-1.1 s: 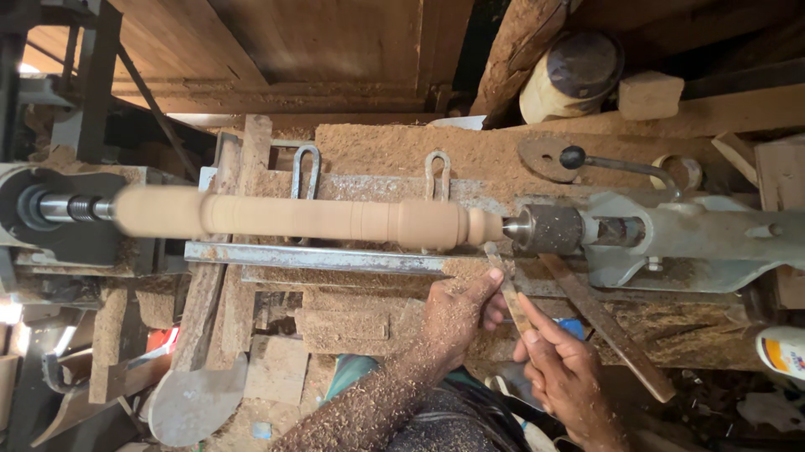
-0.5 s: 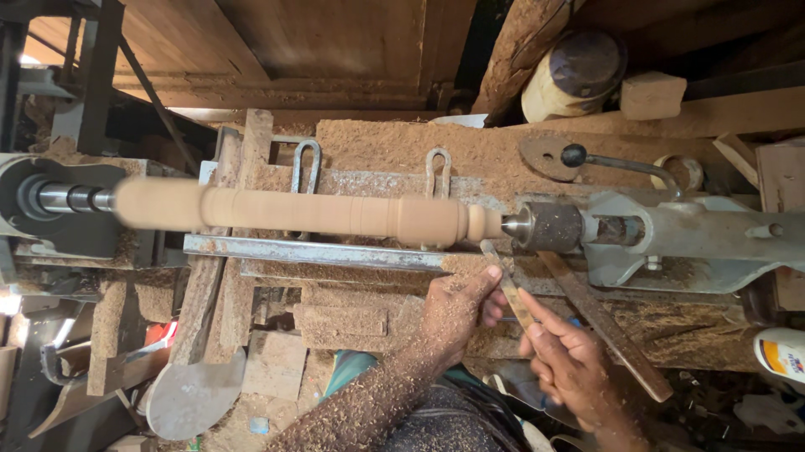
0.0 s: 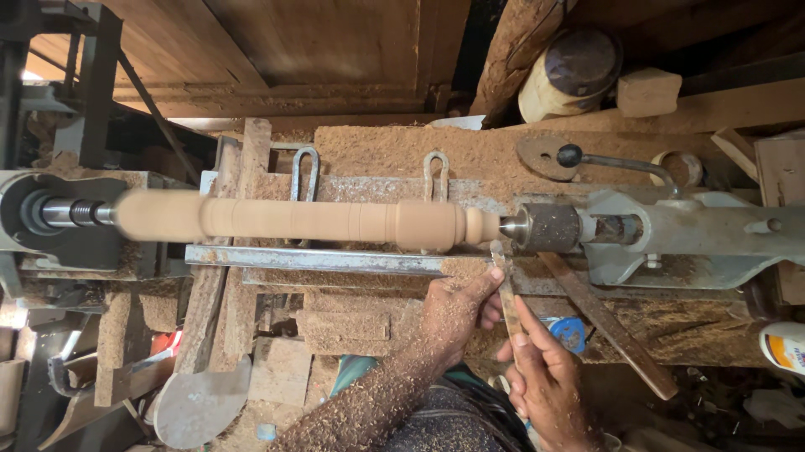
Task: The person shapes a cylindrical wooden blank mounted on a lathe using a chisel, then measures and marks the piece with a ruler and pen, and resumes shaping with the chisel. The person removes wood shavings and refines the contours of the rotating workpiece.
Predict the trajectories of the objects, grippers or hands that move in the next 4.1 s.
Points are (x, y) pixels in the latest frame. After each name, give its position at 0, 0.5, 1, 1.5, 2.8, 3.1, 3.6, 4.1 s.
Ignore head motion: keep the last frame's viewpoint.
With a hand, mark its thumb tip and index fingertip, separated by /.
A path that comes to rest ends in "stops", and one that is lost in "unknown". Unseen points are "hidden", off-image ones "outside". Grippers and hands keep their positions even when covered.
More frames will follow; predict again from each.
flat metal turning chisel: (512, 318) (518, 314) (603, 359) (517, 342) (509, 318) (506, 319) (508, 314) (509, 308)
left hand: (496, 273)/(501, 292) (494, 275)/(500, 290) outside/(597, 438) (503, 297)/(507, 307) (491, 274)/(503, 300) (487, 273)/(502, 300) stops
right hand: (518, 340)/(519, 303) (528, 338)/(523, 301) (616, 365)/(593, 331) (524, 346)/(506, 324) (511, 335)/(510, 299) (509, 334)/(507, 296) (513, 328)/(509, 289) (517, 327)/(506, 287)

